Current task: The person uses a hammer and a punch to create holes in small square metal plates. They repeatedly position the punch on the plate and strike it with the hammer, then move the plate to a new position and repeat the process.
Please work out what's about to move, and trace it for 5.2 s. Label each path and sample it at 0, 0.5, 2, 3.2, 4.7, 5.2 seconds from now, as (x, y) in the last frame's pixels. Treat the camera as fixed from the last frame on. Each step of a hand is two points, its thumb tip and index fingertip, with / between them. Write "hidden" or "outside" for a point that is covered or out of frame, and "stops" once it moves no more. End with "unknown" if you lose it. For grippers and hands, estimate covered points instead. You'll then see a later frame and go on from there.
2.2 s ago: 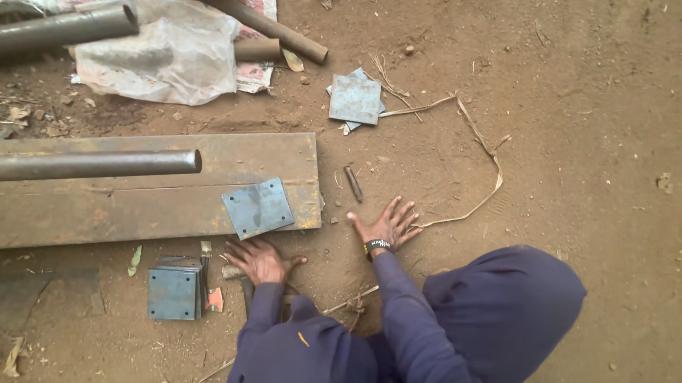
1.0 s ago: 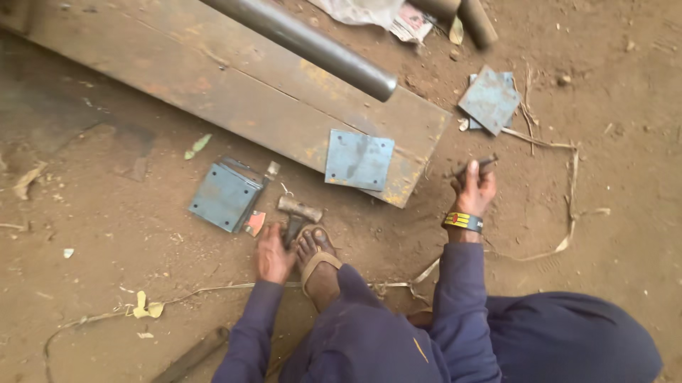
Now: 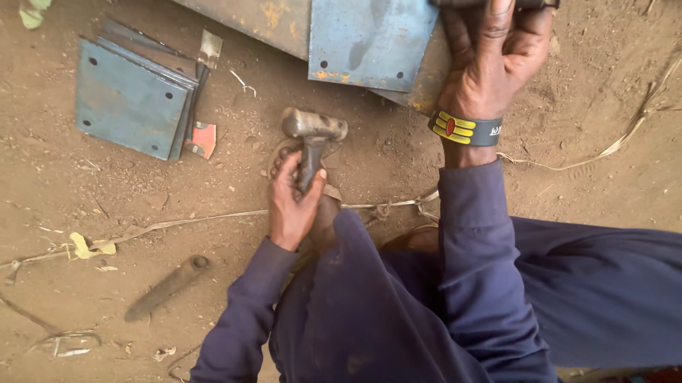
small metal hammer: (311, 149) (309, 146) (376, 35) (252, 166) (246, 191) (246, 191)
steel punch: (496, 2) (495, 1) hidden hidden hidden (179, 132)
left hand: (321, 174)/(311, 155) (318, 171)/(309, 151) (347, 91)/(328, 53) (260, 173)/(269, 167) outside (209, 107)/(183, 88)
right hand: (504, 4)/outside (502, 3)/outside outside outside/(542, 0) outside (337, 124)/(350, 75)

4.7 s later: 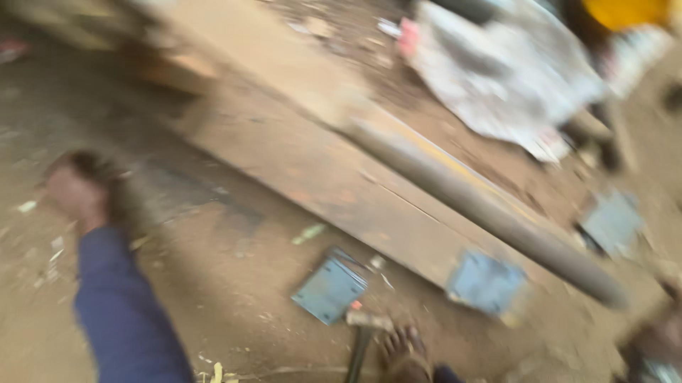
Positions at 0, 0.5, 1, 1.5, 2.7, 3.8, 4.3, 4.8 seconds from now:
steel punch: hidden (372, 320) (512, 296) (545, 303) (520, 296) (516, 302) (537, 309) (530, 305)
pair of blue square metal plates: (486, 282) (486, 282) (486, 282) (491, 285) (492, 288) (501, 293) stops
left hand: (131, 153)/(103, 138) (388, 307)/(380, 296) (430, 303)/(458, 272) (453, 271)/(499, 244) (446, 298)/(491, 236) (508, 319)/(503, 296) (459, 324)/(449, 305) (415, 336)/(418, 325)
right hand: (681, 305)/(680, 313) (458, 327)/(475, 305) (499, 294)/(505, 289) (549, 297)/(548, 287) (535, 297)/(528, 277) (519, 303)/(520, 292) (539, 310)/(536, 296) (538, 310)/(535, 292)

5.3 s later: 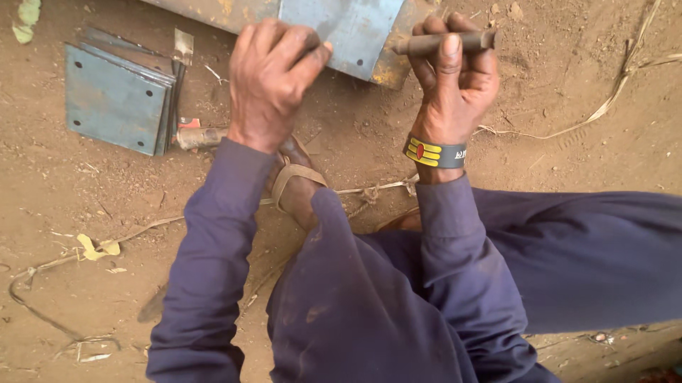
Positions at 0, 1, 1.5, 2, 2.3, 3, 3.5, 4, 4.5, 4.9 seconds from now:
small metal hammer: (205, 138) (205, 138) (205, 138) (205, 138) (208, 150) (255, 177) (403, 162) (390, 155) (262, 121) (291, 171)
steel punch: (443, 44) (405, 53) (407, 53) (407, 54) (401, 60) (370, 75) (355, 73) (340, 72) (354, 77) (468, 28)
left hand: (323, 48)/(326, 49) (298, 146)/(292, 137) (291, 146)/(285, 135) (282, 143)/(277, 134) (237, 142)/(220, 138) (258, 185)/(258, 182) (314, 160)/(296, 140) (292, 155)/(263, 142) (243, 145)/(224, 125) (284, 181)/(282, 174)
right hand: (452, 41)/(458, 18) (405, 54)/(411, 34) (406, 55)/(413, 33) (405, 55)/(415, 34) (390, 63)/(400, 44) (353, 71)/(359, 47) (342, 77)/(347, 52) (347, 70)/(346, 39) (357, 64)/(365, 36) (462, 24)/(471, 12)

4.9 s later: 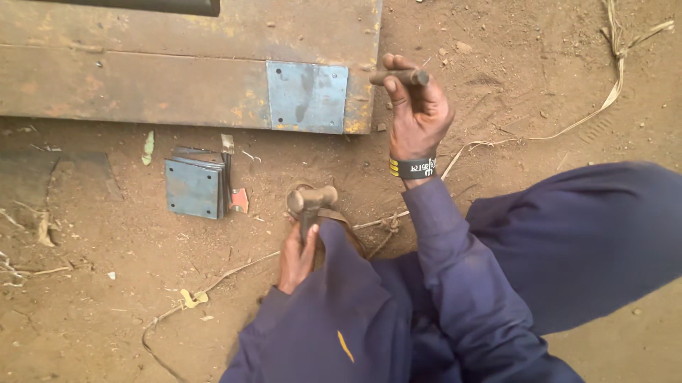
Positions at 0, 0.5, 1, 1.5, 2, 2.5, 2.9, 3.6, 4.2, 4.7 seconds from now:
small metal hammer: (309, 213) (320, 208) (325, 206) (308, 197) stops
steel punch: (400, 78) (363, 84) (321, 48) (407, 42) (403, 44) (388, 47) (379, 54) (361, 96) (369, 90) (357, 101)
pair of blue square metal plates: (307, 97) (307, 97) (307, 97) (320, 95) (310, 91) (295, 74) (299, 84) (289, 107) stops
left hand: (313, 224)/(314, 220) (331, 216)/(332, 219) (333, 214)/(330, 219) (309, 94)/(320, 42) (328, 117)/(273, 55) (342, 74)/(246, 43) (339, 96)/(249, 59) (313, 197)/(292, 181) (286, 105)/(274, 104) (303, 135)/(287, 124)
right hand: (394, 77)/(397, 67) (358, 81)/(358, 67) (316, 46)/(318, 39) (405, 40)/(411, 19) (401, 42)/(406, 18) (389, 46)/(392, 24) (376, 55)/(377, 36) (358, 96)/(359, 83) (365, 91)/(369, 73) (353, 101)/(355, 86)

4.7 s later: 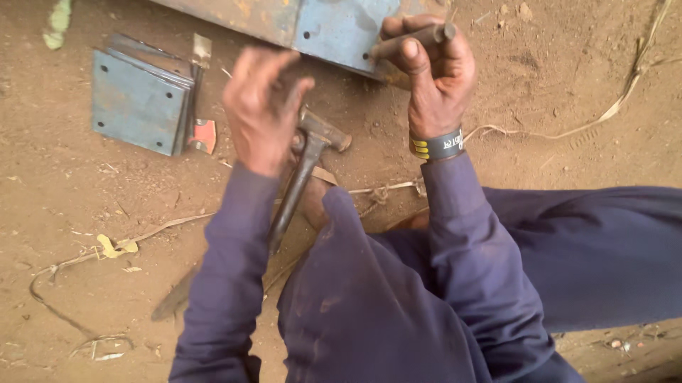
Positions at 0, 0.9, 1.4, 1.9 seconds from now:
small metal hammer: (308, 160) (311, 152) (290, 147) (363, 115)
steel punch: (411, 43) (400, 51) (384, 52) (377, 54)
left hand: (318, 69)/(301, 47) (320, 168)/(300, 149) (293, 176)/(285, 152) (327, 142)/(303, 139)
right hand: (409, 42)/(413, 20) (392, 52)/(394, 39) (374, 52)/(376, 33) (370, 55)/(368, 25)

